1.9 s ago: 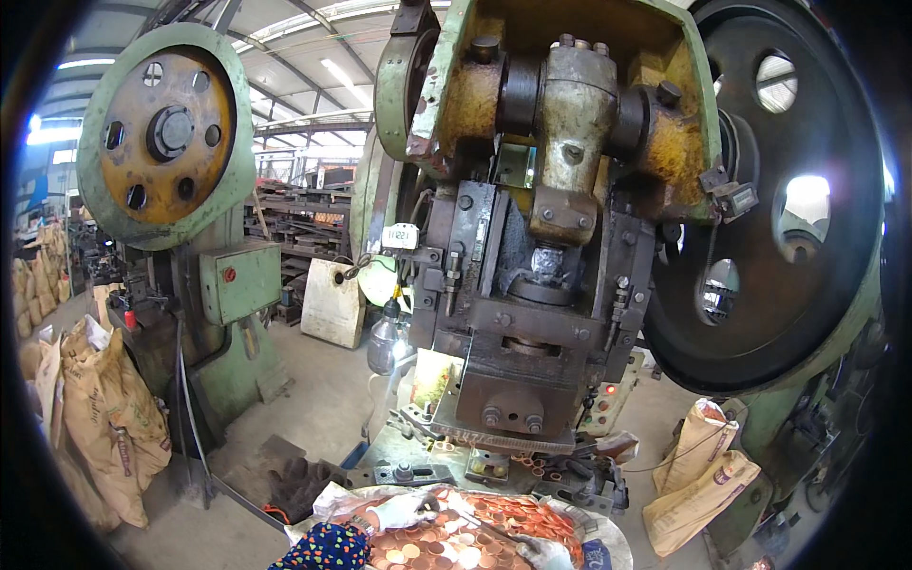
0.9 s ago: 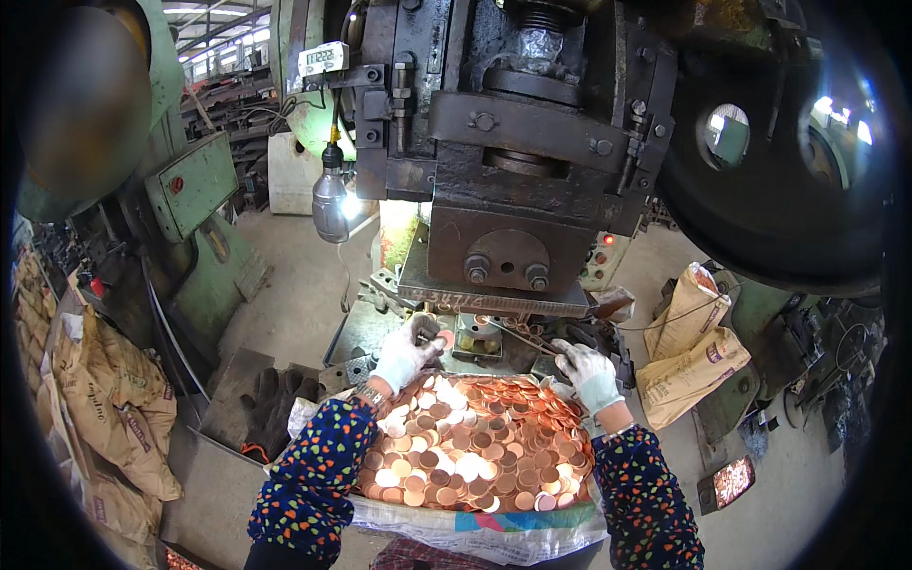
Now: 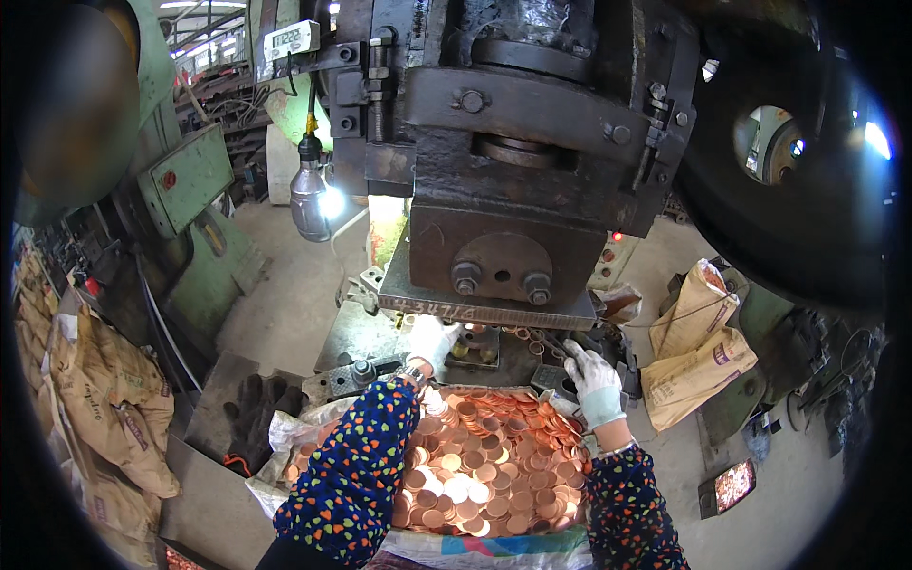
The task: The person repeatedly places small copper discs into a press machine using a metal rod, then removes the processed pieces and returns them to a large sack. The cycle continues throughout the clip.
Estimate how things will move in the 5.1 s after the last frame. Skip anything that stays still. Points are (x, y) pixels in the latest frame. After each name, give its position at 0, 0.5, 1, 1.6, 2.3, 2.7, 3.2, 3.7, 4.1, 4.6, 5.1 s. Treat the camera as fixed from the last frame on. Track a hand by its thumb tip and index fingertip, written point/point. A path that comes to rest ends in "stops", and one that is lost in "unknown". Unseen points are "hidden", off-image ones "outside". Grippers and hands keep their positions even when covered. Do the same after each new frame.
long metal tongs: (549, 342) (521, 353) (519, 345) (514, 348) (509, 379) (491, 441) (437, 429) (522, 425) (521, 344) (532, 352) (520, 355)
small copper disc: hidden hidden hidden hidden hidden hidden hidden hidden (435, 364) (456, 345) (475, 328)
left hand: (465, 322)/(444, 330) (475, 331)/(462, 327) (426, 455)/(434, 428) (412, 439)/(418, 425) (414, 427)/(412, 418) (430, 471)/(438, 462) (431, 451)/(436, 435) (417, 449)/(421, 442) (428, 362)/(428, 354) (470, 325)/(449, 332) (474, 337)/(463, 331)
right hand: (565, 363)/(566, 344) (556, 388)/(559, 363) (552, 375)/(552, 356) (548, 376)/(549, 362) (545, 403)/(543, 391) (521, 477)/(510, 454) (496, 493)/(491, 469) (540, 450)/(537, 425) (555, 372)/(553, 347) (566, 378)/(565, 359) (551, 385)/(550, 366)

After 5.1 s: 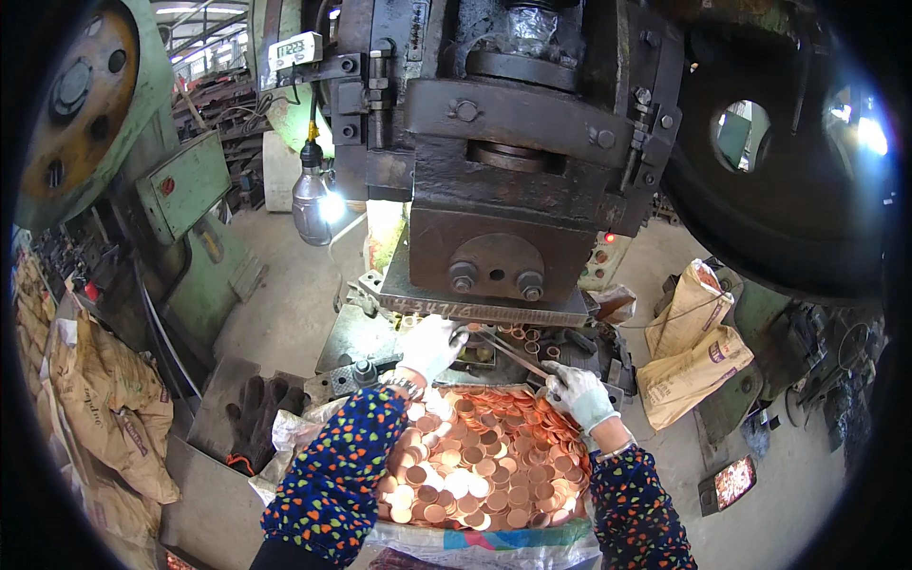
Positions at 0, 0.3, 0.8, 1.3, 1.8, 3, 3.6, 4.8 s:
long metal tongs: (516, 353) (500, 408) (479, 438) (491, 436) (503, 435) (531, 348) (462, 381) (513, 356)
left hand: (471, 336)/(460, 331) (429, 450)/(436, 425) (435, 462)/(443, 435) (416, 438)/(416, 419) (406, 454)/(408, 436) (439, 411)/(441, 402) (472, 414)/(470, 408) (465, 340)/(460, 331)
right hand: (546, 383)/(545, 364) (530, 423)/(524, 402) (513, 464)/(511, 447) (509, 460)/(506, 442) (525, 457)/(523, 438) (563, 375)/(563, 357) (497, 409)/(490, 398) (548, 385)/(548, 367)

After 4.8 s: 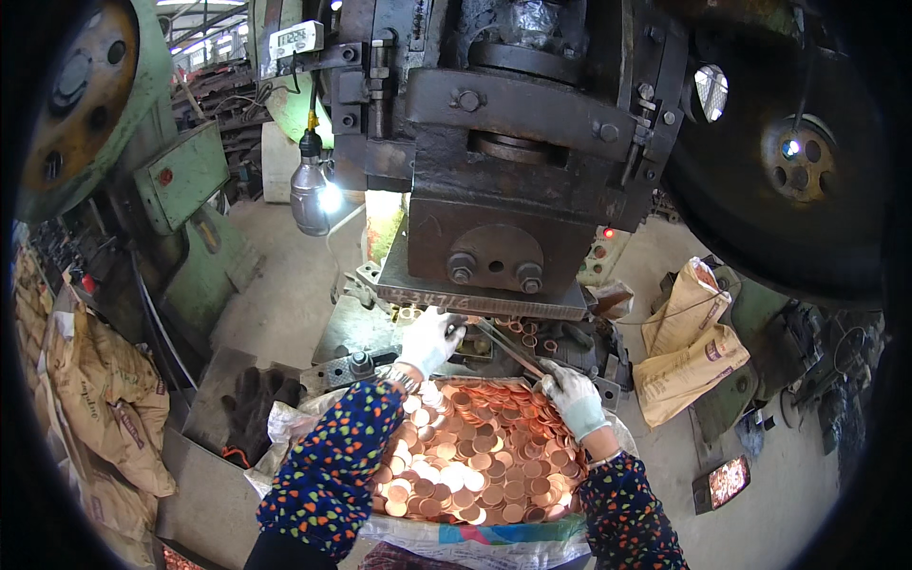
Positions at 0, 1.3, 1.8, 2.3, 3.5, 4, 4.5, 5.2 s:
long metal tongs: (510, 349) (476, 423) (485, 426) (528, 342) (515, 344) (506, 353) (477, 415) (479, 410)
small copper disc: hidden hidden hidden hidden (453, 331) (471, 319) (471, 319) hidden
left hand: (463, 333)/(458, 324) (409, 427)/(406, 413) (406, 451)/(408, 431) (399, 460)/(406, 438) (458, 317)/(439, 321) (430, 440)/(434, 426) (422, 414)/(422, 404) (415, 397)/(422, 393)
right hand: (545, 379)/(545, 361) (510, 454)/(508, 437) (515, 453)/(515, 435) (562, 371)/(561, 353) (546, 383)/(549, 357) (542, 381)/(541, 367) (519, 445)/(516, 428) (520, 443)/(519, 428)

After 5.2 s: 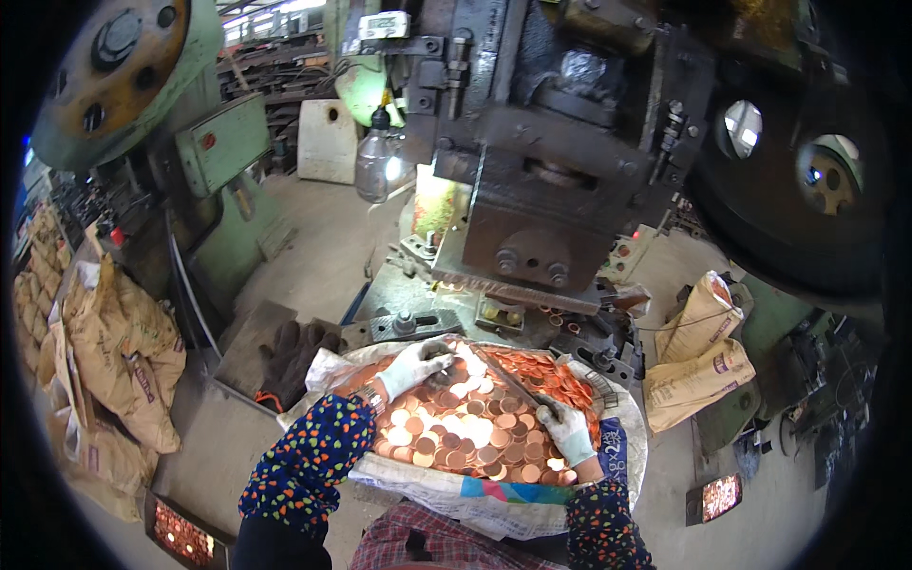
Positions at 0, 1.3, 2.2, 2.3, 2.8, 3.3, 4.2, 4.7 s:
long metal tongs: (506, 378) (568, 321) (538, 370) (523, 388) (511, 390) (510, 386) (549, 315) (556, 318)
small copper disc: hidden hidden hidden hidden hidden hidden (462, 320) (500, 294)
left hand: (450, 358)/(455, 357) (495, 293)/(475, 296) (465, 372)/(465, 357) (462, 381)/(463, 366) (463, 375)/(460, 357) (452, 362)/(457, 351) (460, 324)/(454, 314) (496, 292)/(476, 290)
right hand: (541, 411)/(540, 398) (590, 342)/(590, 328) (558, 392)/(557, 377) (550, 407)/(549, 393) (543, 417)/(540, 402) (538, 418)/(536, 403) (574, 352)/(577, 334) (584, 344)/(582, 329)

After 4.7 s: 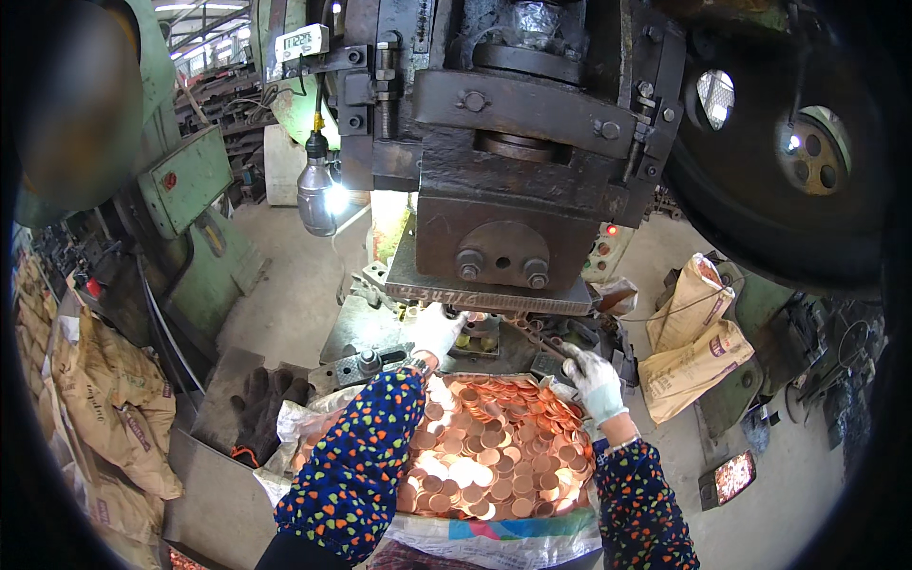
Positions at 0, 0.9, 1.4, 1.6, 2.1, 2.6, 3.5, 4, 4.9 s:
long metal tongs: (534, 338) (512, 335) (500, 385) (482, 405) (480, 405) (482, 406) (521, 328) (532, 344) (505, 395)
left hand: (467, 314)/(447, 313) (458, 344)/(454, 327) (430, 417)/(432, 402) (428, 416)/(433, 394) (425, 392)/(427, 371) (428, 394)/(431, 375) (436, 416)/(443, 404) (470, 317)/(447, 315) (438, 416)/(437, 397)
right hand: (567, 362)/(564, 345) (546, 364)/(547, 350) (535, 409)/(530, 394) (526, 438)/(522, 422) (525, 439)/(521, 422) (526, 439)/(525, 422) (556, 350)/(553, 332) (568, 371)/(566, 353) (543, 415)/(537, 400)

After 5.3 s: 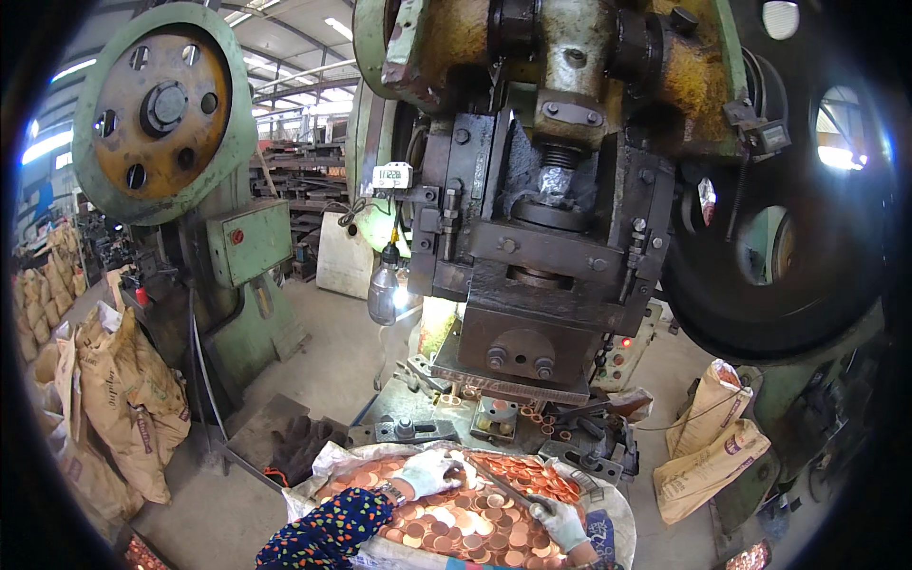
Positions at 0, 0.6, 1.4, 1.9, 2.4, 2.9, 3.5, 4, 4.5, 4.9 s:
long metal tongs: (499, 483) (492, 479) (543, 427) (558, 424) (537, 431) (515, 467) (508, 486) (507, 483) (535, 458) (529, 422)
small copper disc: hidden hidden hidden (481, 415) (499, 406) (499, 405) (499, 405) hidden hidden hidden
small copper disc: hidden hidden hidden hidden hidden hidden hidden hidden (457, 453) (473, 417)
left hand: (459, 479)/(458, 467) (453, 474)/(449, 455) (443, 464)/(443, 457) (480, 411)/(471, 407) (496, 405)/(488, 402) (459, 485)/(459, 469) (458, 476)/(459, 464) (454, 468)/(458, 448) (449, 451)/(450, 447) (466, 414)/(465, 414)
right hand: (531, 509)/(532, 498) (521, 501)/(521, 492) (570, 446)/(570, 436) (578, 439)/(579, 428) (566, 453)/(565, 440) (545, 482)/(543, 471) (540, 509)/(541, 498) (539, 505)/(543, 496) (572, 484)/(569, 478) (561, 440)/(563, 429)

